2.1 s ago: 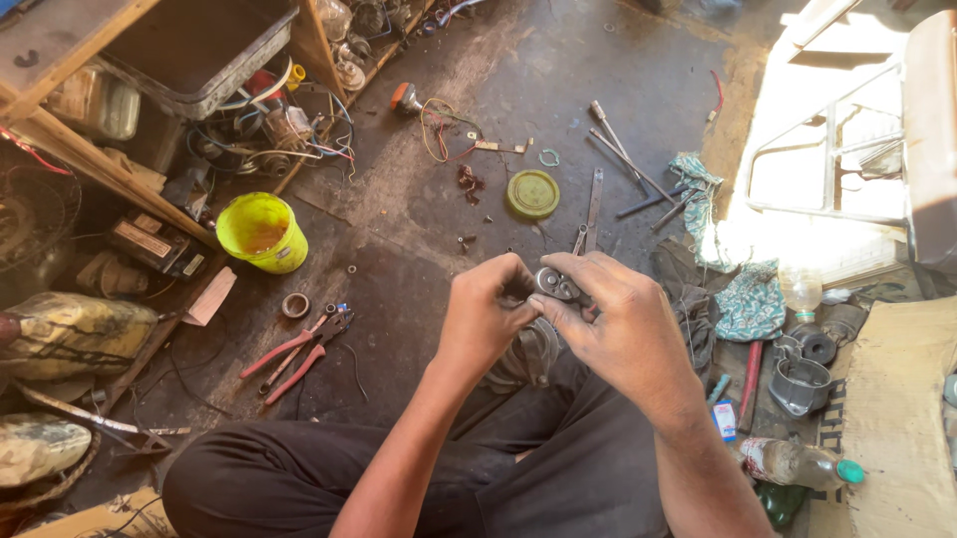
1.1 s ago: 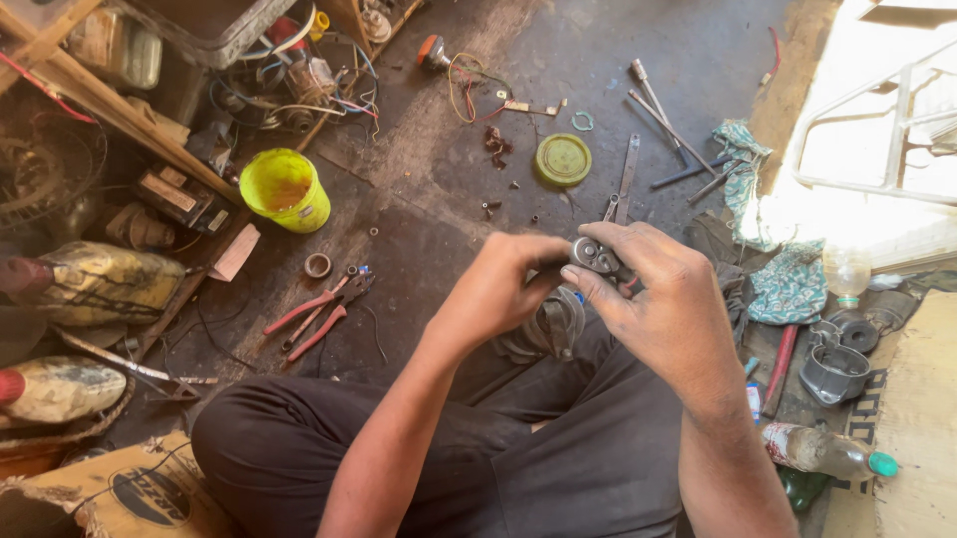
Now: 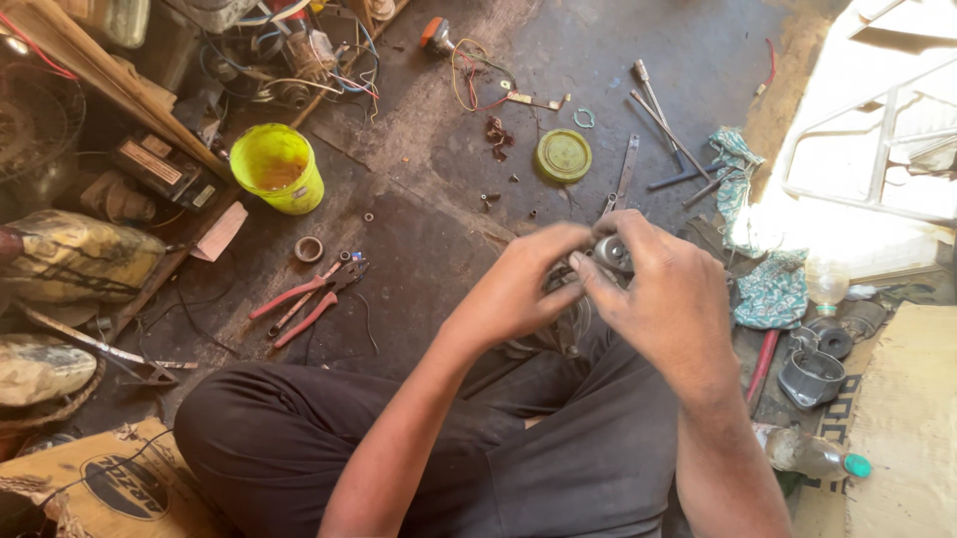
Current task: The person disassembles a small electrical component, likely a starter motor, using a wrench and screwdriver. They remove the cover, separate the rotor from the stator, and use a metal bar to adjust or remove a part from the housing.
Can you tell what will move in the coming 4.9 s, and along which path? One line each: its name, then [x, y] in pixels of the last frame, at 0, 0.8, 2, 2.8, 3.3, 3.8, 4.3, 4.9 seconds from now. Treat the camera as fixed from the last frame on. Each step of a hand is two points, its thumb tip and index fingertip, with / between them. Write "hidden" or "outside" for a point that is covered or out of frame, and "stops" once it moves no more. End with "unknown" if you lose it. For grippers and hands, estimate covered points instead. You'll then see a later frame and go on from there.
ratchet wrench with extension: [613, 254] [660, 422] outside stops
starter motor body with solenoid: [565, 311] [551, 315] [553, 324] [552, 319] [546, 310] stops
silver motor end cover: [579, 318] [562, 317] stops
left hand: [577, 284]/[581, 246] [566, 287]/[548, 269] [562, 288]/[555, 274] [569, 302]/[552, 247] [556, 298]/[557, 243] stops
right hand: [575, 262]/[601, 226] [630, 423]/[642, 406] [577, 365]/[573, 331] [599, 281]/[607, 275] [550, 280]/[571, 265] [551, 287]/[545, 248] [549, 288]/[539, 253] [548, 282]/[555, 246]

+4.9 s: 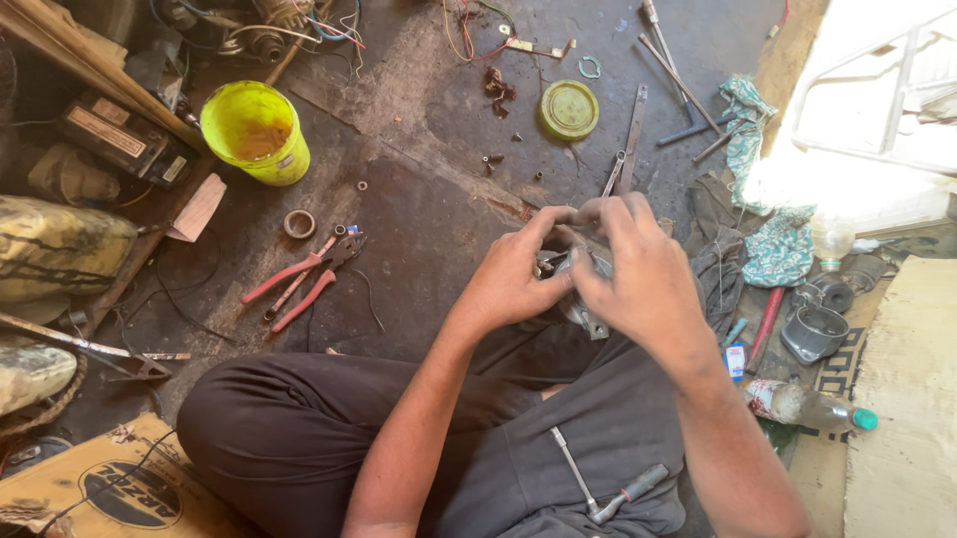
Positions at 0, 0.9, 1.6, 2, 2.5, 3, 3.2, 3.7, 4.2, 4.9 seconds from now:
starter motor body with solenoid: [565, 281] [562, 277] [576, 296] [579, 302] [546, 291] stops
long thin bolt: hidden hidden [735, 325] [688, 400] [696, 357] [706, 310] [710, 290] [687, 227] [658, 202] [683, 220]
small flat metal bracket: hidden hidden hidden [590, 313] [398, 220] [416, 236] [415, 244] hidden hidden hidden
left hand: [577, 273]/[574, 212] [577, 270]/[572, 211] [587, 340]/[598, 259] [586, 349]/[596, 265] [422, 231]/[376, 196] [435, 246]/[393, 218] [431, 256]/[396, 223] [435, 255]/[398, 220] [438, 256]/[397, 221] [441, 246]/[404, 210]
right hand: [575, 255]/[582, 215] [575, 244]/[583, 212] [814, 292]/[795, 292] [714, 313]/[697, 327] [580, 301]/[592, 269] [585, 300]/[591, 279] [589, 306]/[596, 276] [587, 323]/[597, 276] [603, 308]/[591, 278] [589, 308]/[609, 280]

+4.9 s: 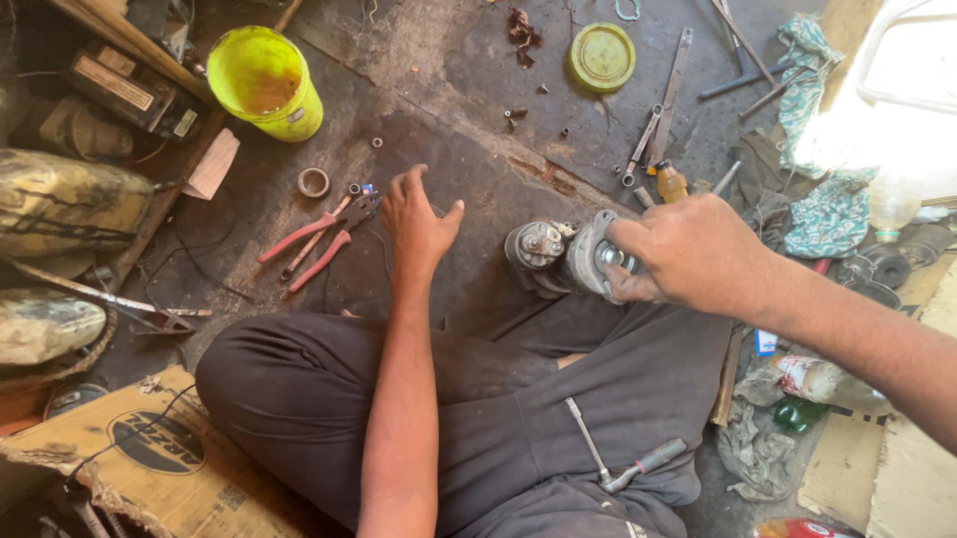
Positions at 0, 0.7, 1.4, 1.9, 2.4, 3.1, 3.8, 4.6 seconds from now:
starter motor body with solenoid: [562, 256] [564, 254] [564, 254] [564, 254] [569, 254] [580, 260] stops
flat metal bar with yellow tip: [670, 99] [670, 99] [670, 99] [672, 95] [768, 143] [851, 279] [824, 304] [779, 308]
small amber oil bottle: [671, 185] [671, 185] [671, 185] [671, 185] [667, 132] [492, 46] stops
long thin bolt: [725, 179] [604, 173] [500, 167] stops
left hand: [459, 206]/[422, 167] [331, 179]/[307, 158] [401, 202]/[383, 184] [639, 305]/[554, 215] [600, 285]/[597, 249] [599, 272]/[599, 242] [605, 267]/[599, 240] [574, 239]/[566, 215]
right hand: [613, 274]/[636, 244] [575, 142]/[562, 143] [698, 241]/[715, 229] [662, 117]/[674, 109] [766, 136]/[783, 128] [710, 276]/[695, 271] [692, 288]/[682, 281] [702, 287]/[687, 276]

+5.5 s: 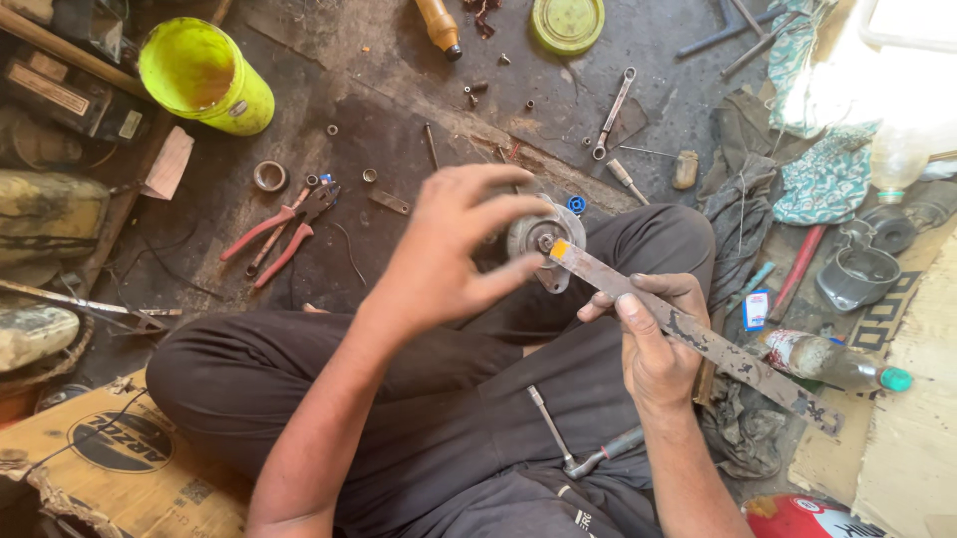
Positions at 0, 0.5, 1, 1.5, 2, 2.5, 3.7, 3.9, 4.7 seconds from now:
flat metal bar with yellow tip: [694, 336] [722, 336] [729, 325] [701, 270] [695, 270] [690, 272] stops
left hand: [532, 263]/[538, 211] [539, 276]/[553, 224] [493, 235]/[486, 199] [388, 186]/[384, 172] [515, 248]/[510, 218] [530, 269]/[527, 219] [520, 264]/[516, 220] [525, 262]/[519, 219] [523, 259]/[521, 231]
right hand: [631, 300]/[642, 282] [664, 294]/[675, 279] [674, 284]/[683, 266] [640, 235]/[649, 220] [636, 237]/[644, 222] [632, 238]/[639, 222] [627, 238]/[631, 221] unknown

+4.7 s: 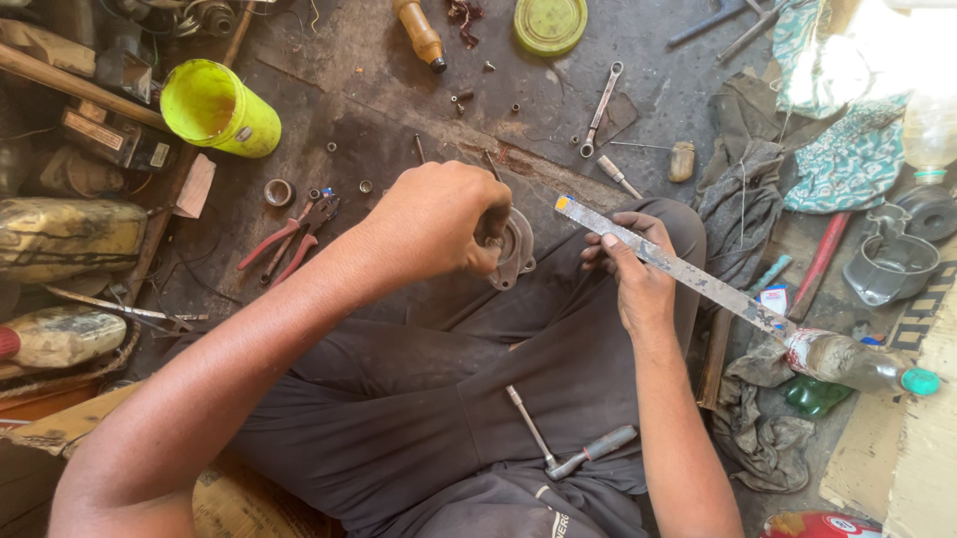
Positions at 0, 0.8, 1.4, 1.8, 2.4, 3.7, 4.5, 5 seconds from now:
silver motor end cover: [508, 245] [508, 245] [508, 245] [508, 245] [507, 242] [500, 242] [495, 245] [486, 246]
flat metal bar with yellow tip: [676, 269] [676, 265] [661, 188] [603, 145] [543, 151] stops
left hand: [485, 261]/[482, 233] [489, 259]/[486, 227] [361, 176]/[345, 166] [355, 169]/[346, 166] [463, 285]/[456, 191] [495, 277]/[479, 203] [510, 290]/[483, 200] [507, 293]/[484, 200]
right hand: [611, 235]/[619, 219] [611, 234]/[619, 216] [614, 171]/[606, 160] [627, 186]/[619, 171] [512, 303]/[481, 180] [520, 294]/[485, 188] [530, 297]/[487, 191] [526, 299]/[483, 189]

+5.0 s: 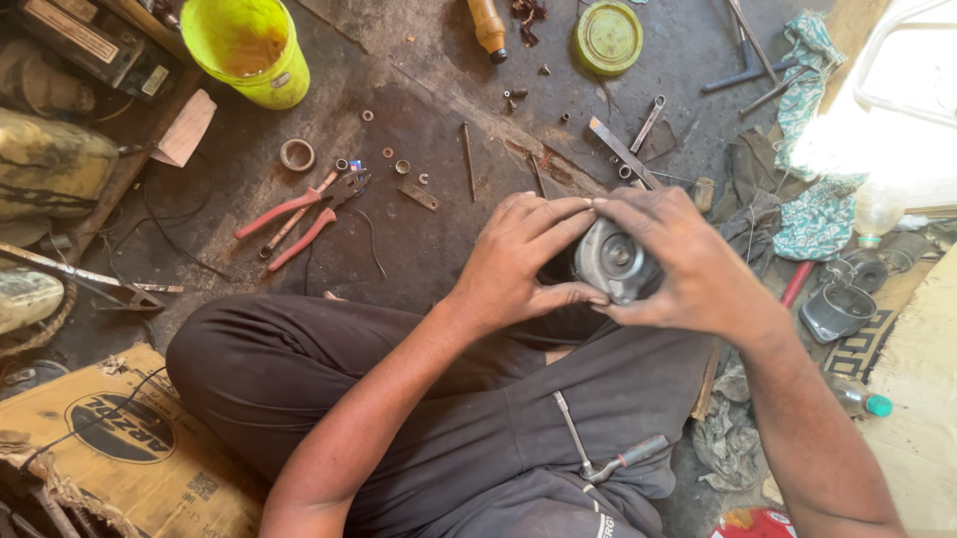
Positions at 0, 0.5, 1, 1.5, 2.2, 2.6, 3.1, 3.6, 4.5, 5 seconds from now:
starter motor body with solenoid: [583, 262] [581, 247] [571, 253] [571, 253] [571, 253] [571, 253] [574, 247] [578, 253] [450, 287] [455, 285]
silver motor end cover: [616, 257] [706, 157] [625, 155] [608, 124] [615, 116] stops
small blue cap: [597, 218] [597, 218] [597, 218] [597, 218] [597, 218] [597, 218] [627, 192] hidden hidden hidden
left hand: [599, 303]/[593, 209] [559, 282]/[552, 177] [269, 191]/[276, 152] [219, 377]/[157, 380] [227, 348]/[152, 361] [291, 292]/[260, 272] [528, 269]/[544, 209] [550, 271]/[549, 222] [418, 295]/[422, 254] [423, 287]/[422, 255]
right hand: [612, 311]/[604, 199] [661, 208]/[711, 113] [597, 184]/[637, 130] [583, 155]/[619, 99] [675, 226]/[693, 223] [619, 219]/[616, 198] [619, 200]/[617, 187] [610, 249]/[606, 225] [472, 284]/[472, 265] [478, 279]/[477, 264]

